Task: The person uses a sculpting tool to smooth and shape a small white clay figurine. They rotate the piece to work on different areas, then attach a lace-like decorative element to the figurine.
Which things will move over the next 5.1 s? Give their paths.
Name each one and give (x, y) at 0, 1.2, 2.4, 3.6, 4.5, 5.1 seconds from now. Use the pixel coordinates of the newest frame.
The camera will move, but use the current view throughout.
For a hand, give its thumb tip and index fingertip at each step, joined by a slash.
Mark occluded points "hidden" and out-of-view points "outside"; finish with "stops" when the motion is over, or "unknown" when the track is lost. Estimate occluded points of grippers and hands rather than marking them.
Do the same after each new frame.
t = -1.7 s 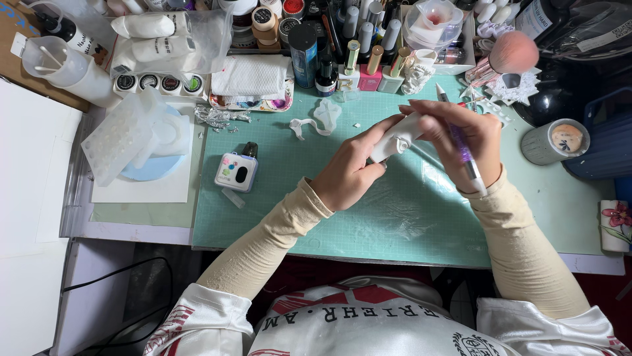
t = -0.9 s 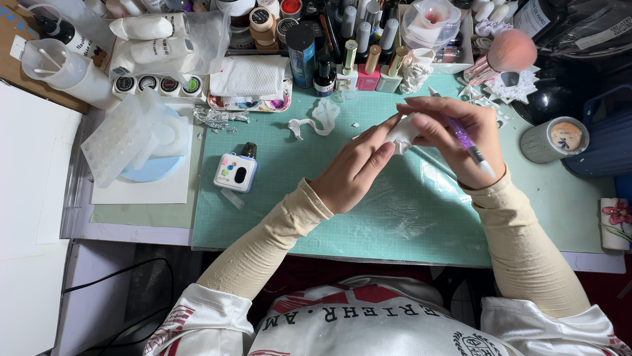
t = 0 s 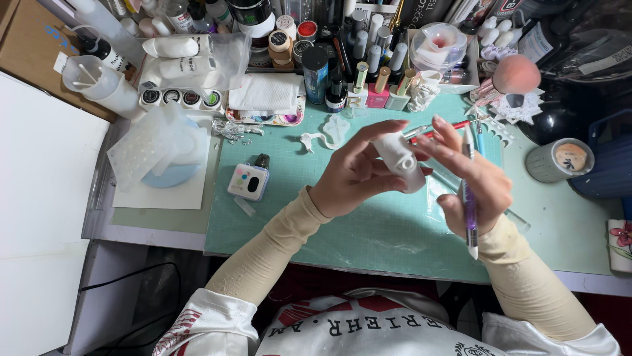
white clay tube figurine: (400, 161) (389, 161) (415, 165) (418, 171) (416, 173) (400, 164)
purple double-ended sculpting tool: (470, 196) (549, 173) (463, 200) (460, 202) (489, 199) (483, 210)
left hand: (406, 184)/(404, 121) (407, 194)/(378, 98) (410, 184)/(416, 154) (412, 196)/(419, 157) (410, 199)/(416, 157) (401, 184)/(403, 157)
right hand: (435, 195)/(438, 134) (601, 153)/(531, 159) (413, 190)/(438, 178) (429, 204)/(433, 194) (478, 221)/(474, 205) (446, 196)/(465, 183)

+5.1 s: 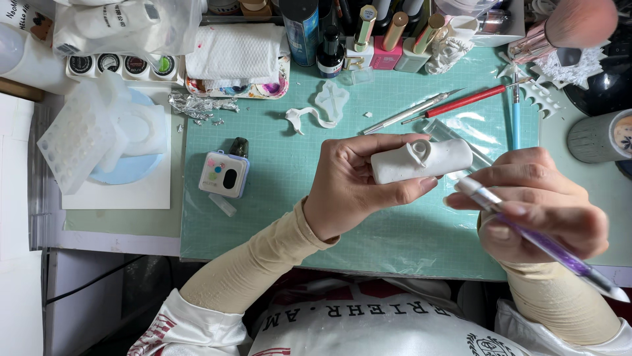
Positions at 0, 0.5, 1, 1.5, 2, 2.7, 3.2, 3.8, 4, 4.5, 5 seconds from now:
white clay tube figurine: (422, 160) (422, 159) (425, 161) (424, 162) (424, 163) (435, 180) (442, 192) (433, 183) (432, 183) (437, 189) (433, 184)
purple double-ended sculpting tool: (541, 239) (519, 234) (519, 234) (519, 234) (522, 239) (575, 162) (584, 167) (553, 194) (552, 199) (565, 190) (548, 181)
left hand: (422, 189)/(425, 149) (420, 188)/(423, 144) (424, 190)/(427, 143) (425, 191)/(429, 140) (423, 191)/(429, 140) (428, 197)/(447, 156) (434, 209)/(465, 166) (425, 199)/(442, 158) (423, 198)/(443, 158) (417, 202)/(449, 173) (422, 197)/(447, 163)
right hand: (487, 214)/(516, 196) (463, 199)/(491, 198) (461, 196)/(488, 197) (462, 195)/(489, 196) (458, 199)/(482, 201) (523, 144)/(512, 149) (512, 145)/(503, 149) (458, 162)/(469, 160) (451, 169)/(467, 162) (472, 158)/(479, 149) (458, 156)/(484, 143)

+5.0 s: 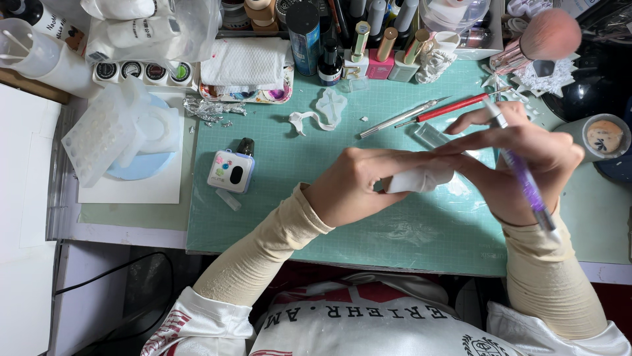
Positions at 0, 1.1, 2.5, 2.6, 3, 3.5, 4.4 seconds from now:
white clay tube figurine: (422, 178) (392, 142) (424, 173) (423, 172) (424, 174) (423, 176) (429, 189)
purple double-ended sculpting tool: (520, 170) (552, 172) (530, 227) (530, 227) (528, 227) (528, 229) (579, 187)
left hand: (412, 190)/(433, 157) (364, 128)/(395, 93) (411, 181)/(427, 154) (411, 183)/(427, 154) (413, 184)/(428, 155) (413, 186)/(429, 156) (414, 182)/(446, 169)
right hand: (443, 151)/(465, 137) (533, 134)/(505, 104) (498, 195)/(504, 202) (496, 195)/(501, 202) (492, 196)/(508, 201) (492, 198)/(510, 205) (521, 179)/(535, 177)

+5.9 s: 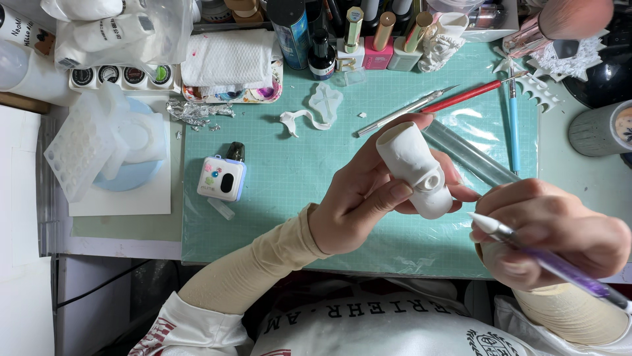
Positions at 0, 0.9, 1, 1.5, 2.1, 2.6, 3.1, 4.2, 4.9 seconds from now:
white clay tube figurine: (415, 170) (417, 197) (417, 197) (417, 201) (419, 202) (419, 206) (431, 198) (436, 205) (440, 209)
purple double-ended sculpting tool: (555, 265) (543, 255) (543, 256) (544, 257) (550, 256) (555, 248) (579, 215) (572, 245) (574, 234)
left hand: (410, 188)/(421, 120) (425, 218)/(405, 182) (425, 220)/(406, 183) (424, 222)/(408, 186) (425, 224)/(409, 186) (426, 230)/(416, 189) (418, 218)/(441, 146) (418, 230)/(441, 160) (422, 231)/(448, 165)
right hand: (512, 248)/(534, 225) (493, 241)/(503, 230) (490, 242)/(503, 229) (496, 240)/(505, 230) (511, 235)/(518, 230) (527, 234)/(529, 225) (573, 227)/(550, 214) (626, 263)/(539, 225) (612, 218)/(544, 218)

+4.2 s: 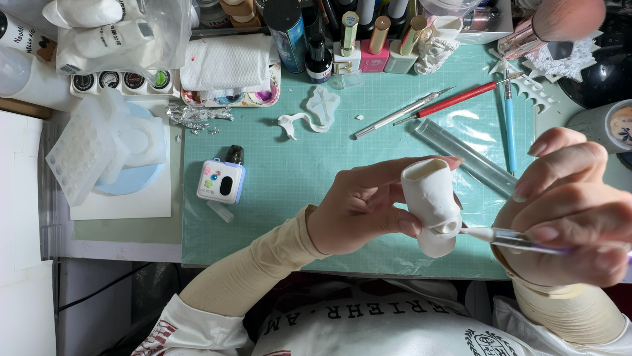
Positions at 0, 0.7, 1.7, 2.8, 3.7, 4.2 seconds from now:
purple double-ended sculpting tool: (568, 246) (570, 235) (550, 281) (551, 285) (563, 258) (561, 267)
left hand: (415, 233)/(437, 163) (419, 233)/(444, 167) (418, 233)/(418, 164) (417, 236)/(419, 166) (417, 232)/(422, 168) (420, 228)/(436, 163)
right hand: (621, 264)/(535, 226) (607, 219)/(541, 218) (525, 277)/(513, 254) (546, 283)/(515, 254) (618, 272)/(541, 230) (595, 281)/(531, 241)

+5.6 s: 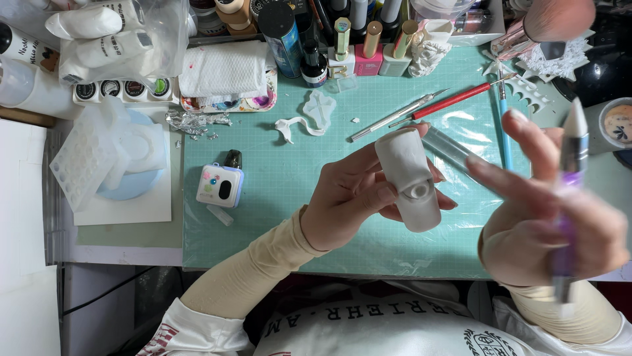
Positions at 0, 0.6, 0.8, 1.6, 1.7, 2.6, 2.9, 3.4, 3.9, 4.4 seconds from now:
white clay tube figurine: (408, 180) (413, 189) (414, 191) (415, 196) (416, 197) (431, 205) (430, 206) (412, 187) (396, 172) (389, 192)
purple double-ended sculpting tool: (569, 203) (534, 217) (547, 213) (529, 219) (538, 217) (544, 214) (528, 219) (523, 222) (525, 215) (479, 231)
left hand: (393, 189)/(412, 129) (400, 203)/(420, 144) (403, 206)/(424, 147) (404, 210)/(424, 150) (406, 211)/(426, 151) (416, 221)/(437, 164) (416, 221)/(439, 160) (402, 201)/(417, 145) (395, 203)/(399, 131) (402, 220)/(391, 169)
right hand: (558, 244)/(530, 175) (520, 245)/(472, 194) (539, 237)/(512, 196) (520, 244)/(499, 200) (528, 236)/(506, 200) (515, 251)/(508, 213) (508, 264)/(479, 230) (515, 249)/(489, 200) (510, 233)/(495, 192) (434, 240)/(461, 191)

